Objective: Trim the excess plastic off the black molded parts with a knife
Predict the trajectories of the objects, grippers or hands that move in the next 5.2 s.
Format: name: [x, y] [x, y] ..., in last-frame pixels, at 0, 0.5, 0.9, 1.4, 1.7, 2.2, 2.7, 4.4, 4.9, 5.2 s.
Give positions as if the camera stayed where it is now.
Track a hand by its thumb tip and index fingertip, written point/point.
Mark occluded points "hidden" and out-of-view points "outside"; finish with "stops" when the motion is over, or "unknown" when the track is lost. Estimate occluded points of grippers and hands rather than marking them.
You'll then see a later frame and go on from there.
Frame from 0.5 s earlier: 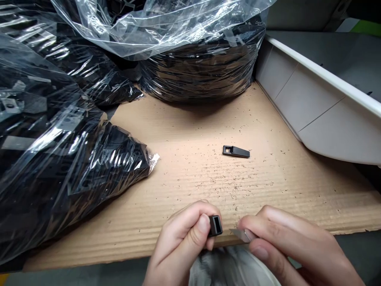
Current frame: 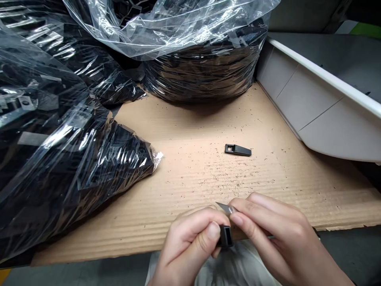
black molded plastic part: [225, 236] [223, 227] [224, 216] [221, 218] [222, 218] [231, 217] [235, 215] hidden hidden hidden
black molded plastic part: [238, 150] [238, 150] [238, 150] [238, 150] [238, 150] [238, 150] [238, 150] [238, 150] [219, 194] [217, 197]
white-handled craft knife: [231, 211] [245, 223] [233, 250] [245, 218] [242, 222] [243, 223] [286, 276] [258, 157] [250, 174] [246, 183]
left hand: [221, 217]/[228, 251] [219, 215]/[231, 237] [221, 216]/[232, 217] [223, 218]/[234, 221] [218, 219]/[234, 218] [219, 220]/[231, 213] [223, 221]/[236, 215] [177, 199]/[188, 168] [220, 202]/[228, 189] [214, 207]/[224, 192]
right hand: [240, 219]/[231, 229] [255, 225]/[250, 244] [241, 248]/[241, 266] [252, 230]/[240, 225] [248, 233]/[246, 256] [241, 230]/[257, 275] [250, 233]/[259, 265] [259, 161]/[247, 155] unknown

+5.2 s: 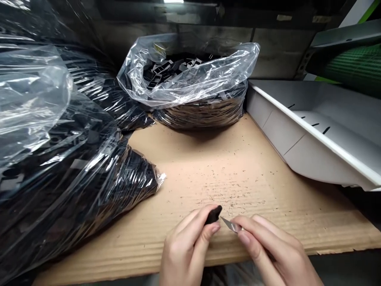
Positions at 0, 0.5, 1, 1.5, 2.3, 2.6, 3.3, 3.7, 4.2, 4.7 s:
black molded plastic part: [213, 215] [216, 225] [218, 228] [219, 229] [211, 233] [210, 235] [211, 229] [216, 226] [216, 230] [213, 241]
white-handled craft knife: [241, 204] [232, 226] [232, 228] [257, 203] [247, 231] [239, 235] [235, 262] [230, 231] [241, 219] [230, 243]
left hand: [211, 225]/[219, 211] [217, 230]/[218, 219] [218, 234]/[218, 221] [219, 233]/[219, 221] [200, 225]/[212, 232] [202, 228]/[215, 237] [216, 225]/[223, 221] [209, 233]/[221, 218] [208, 229]/[223, 228] [208, 224]/[215, 251]

